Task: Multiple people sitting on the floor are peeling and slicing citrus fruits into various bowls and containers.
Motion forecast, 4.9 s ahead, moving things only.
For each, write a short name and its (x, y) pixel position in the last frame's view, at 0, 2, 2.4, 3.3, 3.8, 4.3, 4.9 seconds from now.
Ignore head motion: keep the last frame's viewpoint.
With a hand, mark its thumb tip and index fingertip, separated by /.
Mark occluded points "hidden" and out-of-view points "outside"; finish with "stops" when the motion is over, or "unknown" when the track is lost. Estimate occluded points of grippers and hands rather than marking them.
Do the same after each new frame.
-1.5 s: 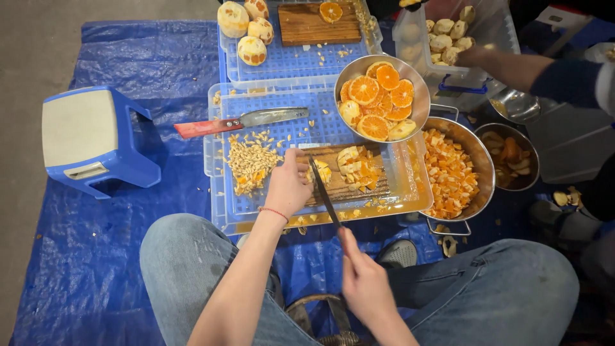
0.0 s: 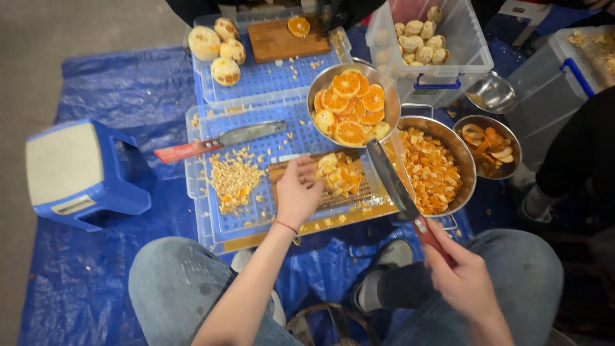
red-handled kitchen knife: (408, 205) (401, 202) (378, 210) (355, 212) (368, 167) (381, 169) (380, 193)
left hand: (320, 183)/(310, 163) (290, 205)/(285, 168) (289, 205)/(281, 169) (295, 204)/(288, 166) (286, 208)/(286, 170) (256, 188)/(263, 165) (144, 269)/(161, 250)
right hand: (426, 253)/(427, 221) (408, 234)/(414, 223) (397, 256)/(396, 225) (382, 251)/(378, 222) (401, 201)/(394, 167) (399, 170)/(380, 157) (423, 197)/(413, 186)

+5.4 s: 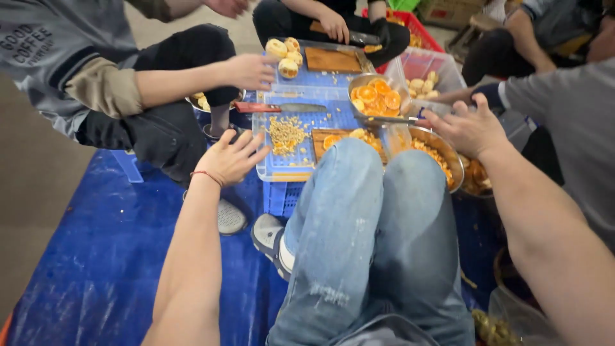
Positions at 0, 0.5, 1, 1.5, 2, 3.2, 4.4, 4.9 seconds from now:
red-handled kitchen knife: (408, 120) (403, 120) (372, 132) (350, 151) (353, 154) (343, 145) stops
round orange slice: (332, 142) (332, 142) (332, 142) (329, 145) (335, 132) (332, 134) (334, 130) (334, 129)
left hand: (249, 154)/(266, 143) (288, 127)/(303, 118) (327, 130)/(322, 112) (324, 134)/(320, 133) (303, 124)/(297, 119) (332, 145)/(325, 118) (329, 143)/(323, 121) (328, 142)/(323, 120)
right hand: (437, 122)/(429, 110) (425, 128)/(417, 116) (386, 161)/(379, 140) (361, 181)/(360, 160) (364, 184)/(364, 164) (353, 176)/(350, 154) (347, 179)/(346, 158) (351, 180)/(352, 160)

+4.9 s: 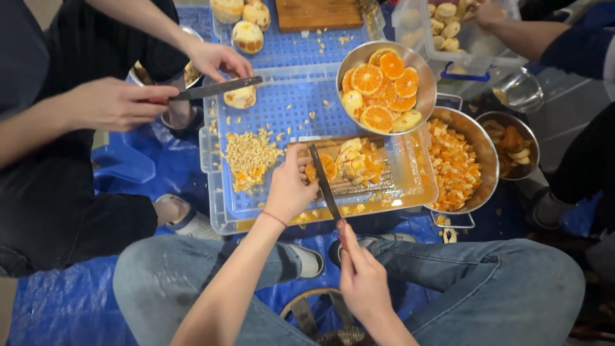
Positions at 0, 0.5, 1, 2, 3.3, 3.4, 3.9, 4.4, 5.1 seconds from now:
red-handled kitchen knife: (332, 205) (365, 215) (350, 215) (334, 201) (346, 208) (347, 205) (331, 212) (332, 222) (357, 212)
left hand: (312, 184)/(304, 149) (328, 184)/(331, 146) (321, 186)/(314, 147) (316, 182)/(311, 139) (311, 187)/(299, 141) (308, 186)/(299, 141) (306, 189)/(303, 144) (306, 187)/(301, 148) (316, 191)/(307, 152)
right hand: (346, 259)/(347, 229) (377, 274)/(380, 244) (368, 275)/(365, 243) (345, 252)/(344, 217) (359, 259)/(378, 229) (361, 257)/(373, 230) (348, 268)/(344, 233) (350, 282)/(345, 247) (369, 259)/(370, 233)

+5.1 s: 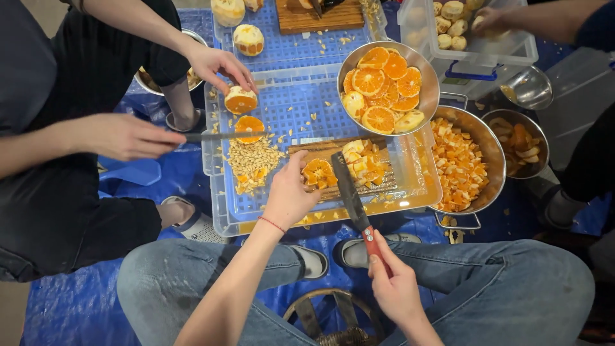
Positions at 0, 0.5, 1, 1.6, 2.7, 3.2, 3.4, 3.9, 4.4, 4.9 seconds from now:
red-handled kitchen knife: (358, 213) (359, 212) (391, 209) (348, 206) (348, 215) (340, 217) (341, 218) (343, 219) (345, 221) (337, 205)
round orange slice: (318, 174) (331, 165) (340, 162) hidden hidden hidden hidden hidden hidden hidden
peeled orange end slice: hidden hidden hidden hidden (391, 73) (394, 74) (323, 158) (316, 190) (323, 175) (318, 161)
left hand: (316, 194)/(306, 154) (333, 186)/(322, 151) (338, 185)/(330, 147) (313, 177)/(300, 155) (388, 80)/(387, 55) (395, 87)/(387, 54) (327, 174)/(330, 137) (316, 205)/(307, 178) (317, 187)/(315, 175) (312, 180)/(305, 157)
right hand: (372, 262)/(373, 234) (374, 255)/(372, 226) (408, 269)/(410, 237) (361, 260)/(361, 228) (365, 272)/(363, 242) (360, 273)/(357, 245) unknown

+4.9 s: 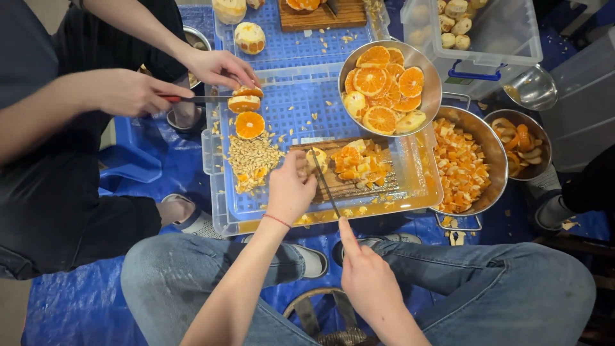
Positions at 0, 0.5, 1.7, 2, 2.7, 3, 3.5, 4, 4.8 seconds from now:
red-handled kitchen knife: (334, 206) (328, 196) (344, 213) (344, 211) (344, 206) (346, 209) (343, 208) (337, 192) (338, 202)
left hand: (309, 179)/(303, 156) (307, 178)/(303, 161) (311, 182)/(302, 142) (310, 181)/(302, 141) (318, 181)/(314, 138) (314, 162)/(312, 137) (317, 173)/(314, 145) (318, 181)/(315, 146) (313, 180)/(308, 153)
right hand: (347, 260)/(344, 221) (340, 245)/(338, 209) (360, 269)/(355, 235) (361, 267)/(354, 232) (358, 260)/(354, 227) (357, 263)/(357, 232) (356, 263)/(354, 232) (353, 243)/(350, 208) (352, 260)/(349, 225)

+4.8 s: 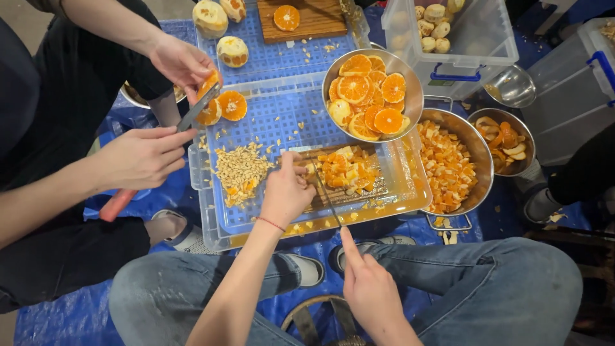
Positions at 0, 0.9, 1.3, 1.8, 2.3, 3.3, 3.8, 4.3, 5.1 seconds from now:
red-handled kitchen knife: (332, 209) (332, 210) (335, 211) (341, 205) (333, 199) (327, 208) (325, 205) (326, 210) (332, 228)
right hand: (349, 266)/(344, 231) (347, 263)/(343, 229) (354, 267)/(348, 233) (367, 248)/(356, 218) (357, 245)/(346, 215) (347, 268)/(342, 230) (341, 256)/(336, 220) (346, 266)/(340, 230) (353, 289)/(347, 252)

